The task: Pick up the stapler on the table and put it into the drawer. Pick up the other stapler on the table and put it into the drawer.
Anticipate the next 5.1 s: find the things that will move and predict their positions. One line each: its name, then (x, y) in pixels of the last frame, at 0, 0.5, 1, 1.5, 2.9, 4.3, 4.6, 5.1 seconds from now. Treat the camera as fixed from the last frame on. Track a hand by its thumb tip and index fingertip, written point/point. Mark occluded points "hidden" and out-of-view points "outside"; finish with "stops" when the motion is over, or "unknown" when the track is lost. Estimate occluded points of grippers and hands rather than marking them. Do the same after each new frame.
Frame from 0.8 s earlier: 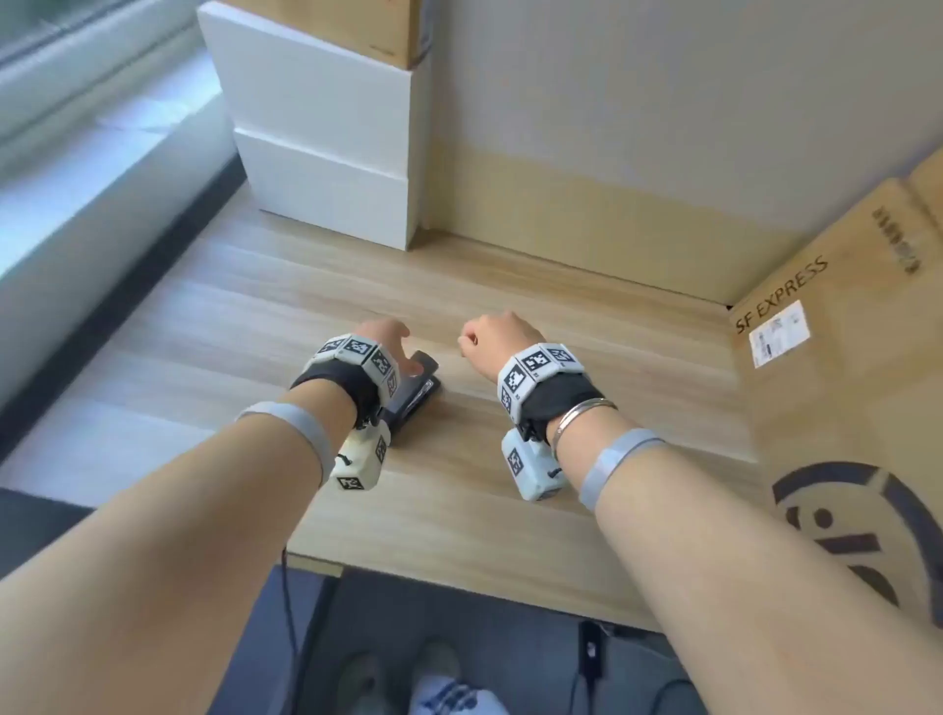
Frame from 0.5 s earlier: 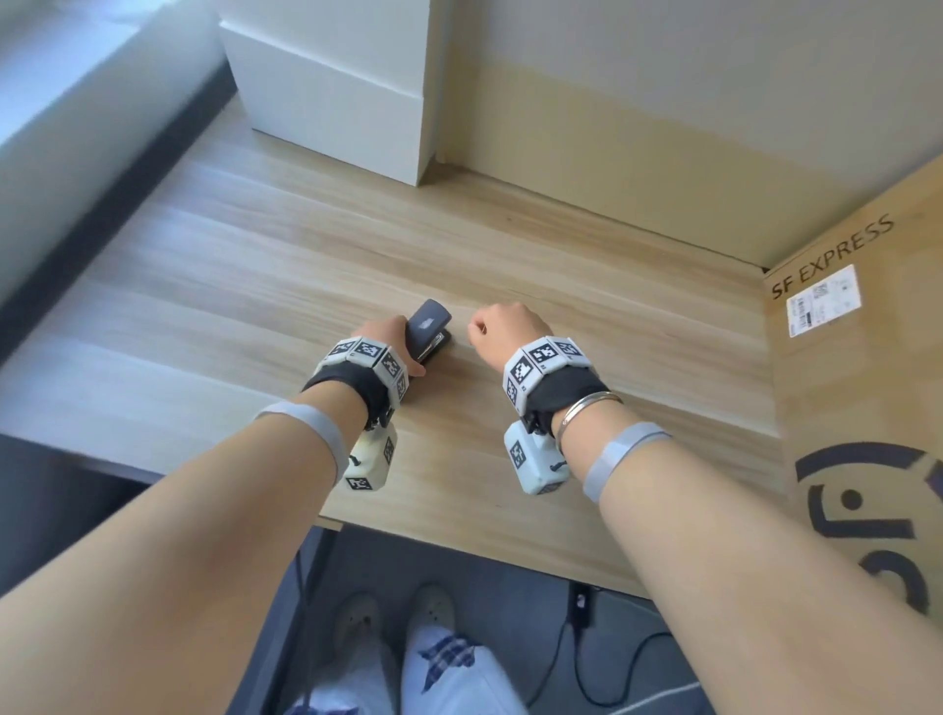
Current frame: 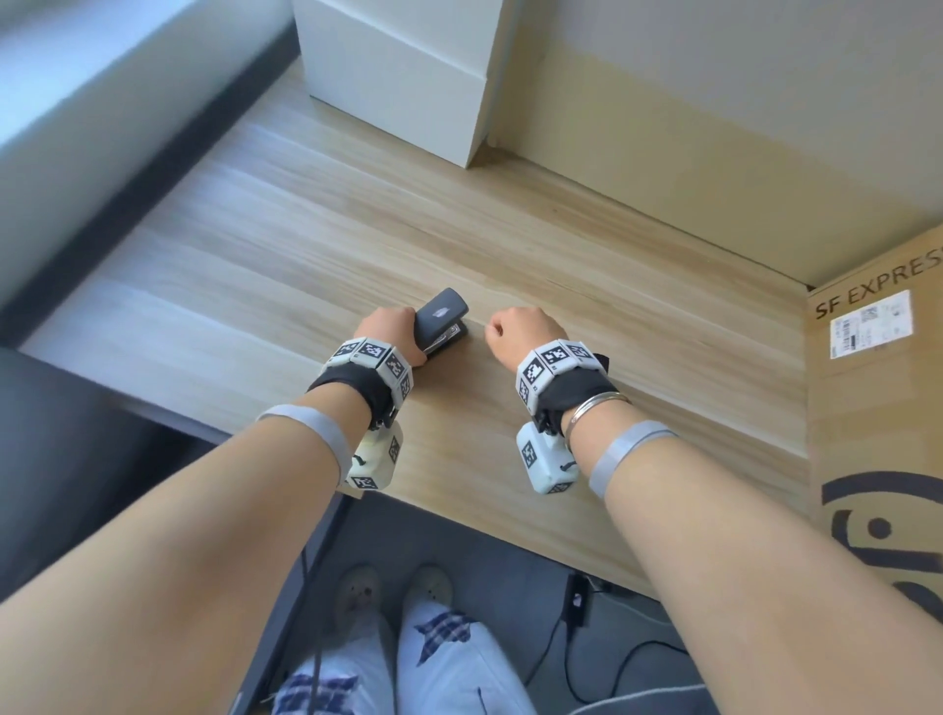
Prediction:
gray stapler: (435, 324) (268, 358) (96, 496) (139, 524) (152, 503) hidden hidden hidden
slim black stapler: (601, 364) (601, 364) (601, 364) (601, 364) (601, 364) (601, 364) (584, 382) (471, 358)
left hand: (417, 352)/(410, 334) (264, 389)/(246, 372) (104, 531)/(77, 528) (136, 559)/(121, 548) (146, 515)/(146, 497) (612, 406)/(577, 372) (589, 407)/(570, 394) (478, 381)/(456, 358)
right hand: (500, 325)/(500, 348) (357, 342)/(366, 358) (196, 423)/(214, 438) (195, 495)/(212, 508) (229, 481)/(241, 493) (632, 428)/(623, 440) (627, 430)/(618, 443) (531, 404)/(522, 416)

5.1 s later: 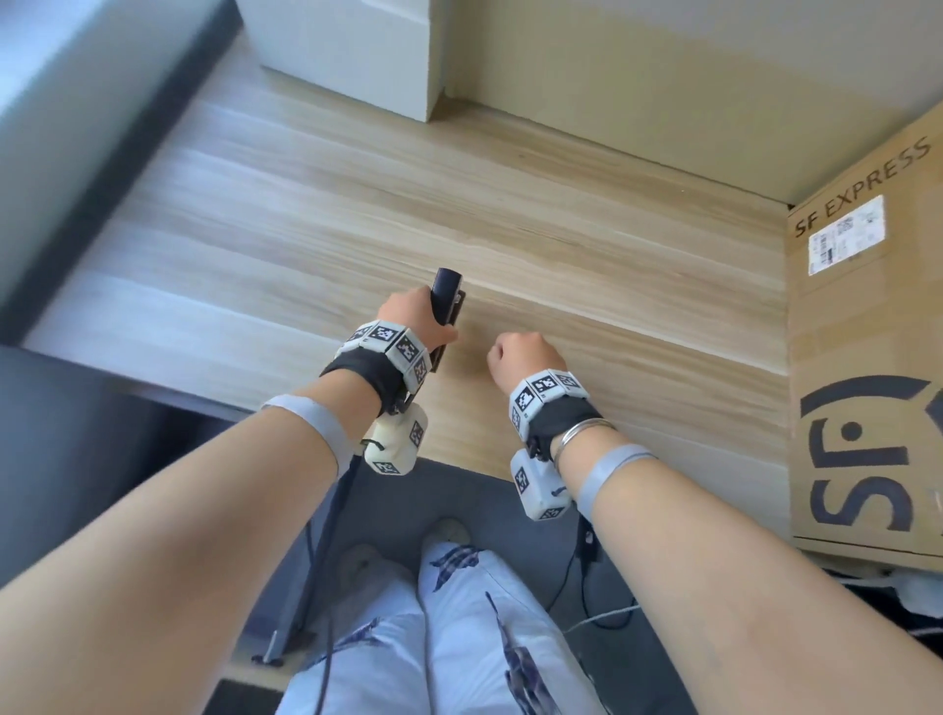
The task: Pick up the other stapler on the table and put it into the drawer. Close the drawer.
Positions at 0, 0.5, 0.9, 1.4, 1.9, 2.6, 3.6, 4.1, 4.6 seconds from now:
slim black stapler: (443, 310) (172, 397) (139, 498) (215, 495) (233, 485) (176, 509) (176, 509) (176, 509) hidden
gray drawer with wooden front: (295, 575) (295, 575) (295, 575) (295, 575) (295, 575) (295, 575) (241, 527) (255, 487) (266, 455)
left hand: (452, 330)/(431, 312) (196, 415)/(170, 401) (170, 512)/(150, 502) (235, 512)/(220, 499) (250, 509)/(236, 496) (127, 593)/(119, 590) (131, 650)/(130, 631) (173, 566)/(183, 561) (222, 490)/(227, 487)
right hand: (505, 347)/(500, 361) (297, 395)/(308, 403) (240, 470)/(249, 478) (299, 481)/(303, 491) (296, 465)/(304, 479) (238, 448)/(252, 458) (266, 380)/(281, 386) (309, 361)/(322, 369) (315, 360)/(328, 368)

